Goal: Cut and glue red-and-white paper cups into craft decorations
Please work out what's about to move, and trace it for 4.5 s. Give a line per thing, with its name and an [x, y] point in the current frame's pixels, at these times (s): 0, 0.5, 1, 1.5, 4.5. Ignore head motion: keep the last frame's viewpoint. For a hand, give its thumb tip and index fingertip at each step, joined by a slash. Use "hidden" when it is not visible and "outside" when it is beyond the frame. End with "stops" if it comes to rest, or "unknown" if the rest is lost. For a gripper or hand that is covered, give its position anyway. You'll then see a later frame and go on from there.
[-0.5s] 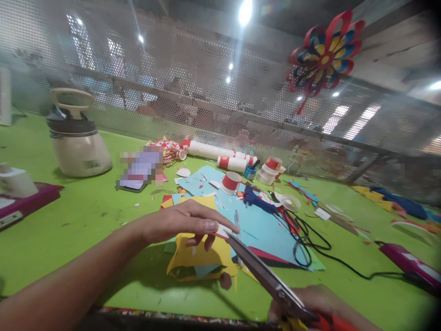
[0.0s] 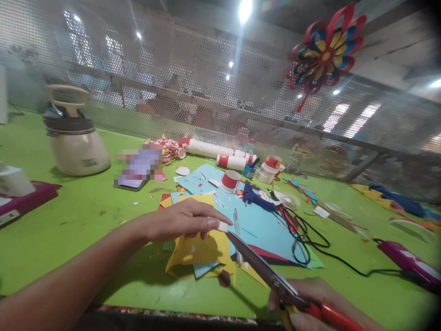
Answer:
red-and-white paper cup base: [222, 227] [224, 217] [221, 229] [218, 229] [213, 198]
large scissors with red and yellow handles: hidden hidden [251, 235] [256, 239] [261, 251]
left hand: [221, 222]/[231, 225] [226, 224]/[237, 208] [229, 241]/[235, 225] [228, 239]/[229, 228] [216, 207]/[217, 180]

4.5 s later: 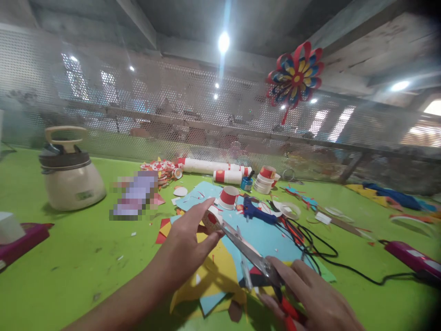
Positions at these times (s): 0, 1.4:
right hand: [268, 294]/[266, 260] [284, 292]/[270, 262]

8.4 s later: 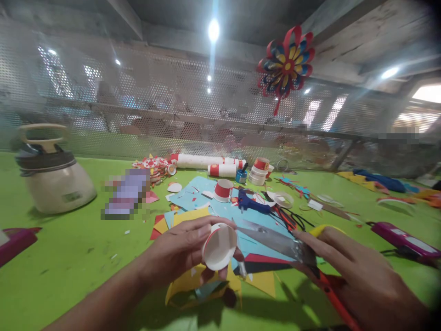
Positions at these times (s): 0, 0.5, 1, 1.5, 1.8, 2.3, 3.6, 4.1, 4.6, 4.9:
red-and-white paper cup base: [219, 246] [217, 257] [219, 259] [218, 260] [217, 261] [216, 264] [221, 252] [224, 243] [223, 233] [217, 226]
large scissors with red and yellow handles: [302, 252] [294, 252] [292, 259] [293, 261] [293, 258] [292, 260] [309, 251] [307, 265] [294, 279] [292, 240]
left hand: [213, 231]/[236, 231] [216, 228]/[241, 253] [217, 232]/[240, 265] [216, 230]/[238, 268] [216, 227]/[236, 271] [215, 231]/[240, 262] [218, 254]/[235, 239] [222, 256]/[234, 231] [225, 244]/[228, 213] [219, 222]/[222, 210]
right hand: [324, 258]/[293, 236] [315, 250]/[284, 236] [311, 260]/[284, 247] [315, 265]/[285, 246] [310, 261]/[283, 243] [311, 262]/[283, 246] [305, 254]/[292, 241] [306, 274]/[292, 258] [301, 302]/[285, 268] [284, 245]/[281, 232]

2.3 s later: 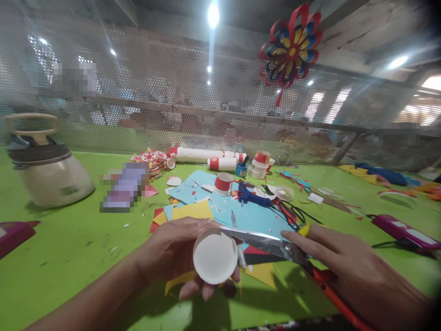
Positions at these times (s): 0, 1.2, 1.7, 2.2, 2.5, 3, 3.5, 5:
red-and-white paper cup base: [215, 257] [220, 245] [224, 236] [223, 226] [216, 219] [207, 212] [217, 219] [222, 223]
large scissors with red and yellow handles: [293, 252] [309, 243] [307, 257] [294, 270] [293, 232] [265, 218] [261, 216] [233, 210]
left hand: [214, 224]/[240, 255] [216, 248]/[235, 231] [222, 249]/[234, 224] [224, 237]/[228, 206] [218, 215]/[222, 203] [213, 210]/[209, 201] [219, 232]/[206, 212] [221, 225]/[231, 208]
right hand: [312, 254]/[284, 238] [306, 246]/[292, 233] [306, 266]/[292, 250] [300, 292]/[285, 260] [285, 238]/[281, 225] [260, 224]/[260, 209] [259, 228]/[260, 210] [229, 222]/[226, 203]

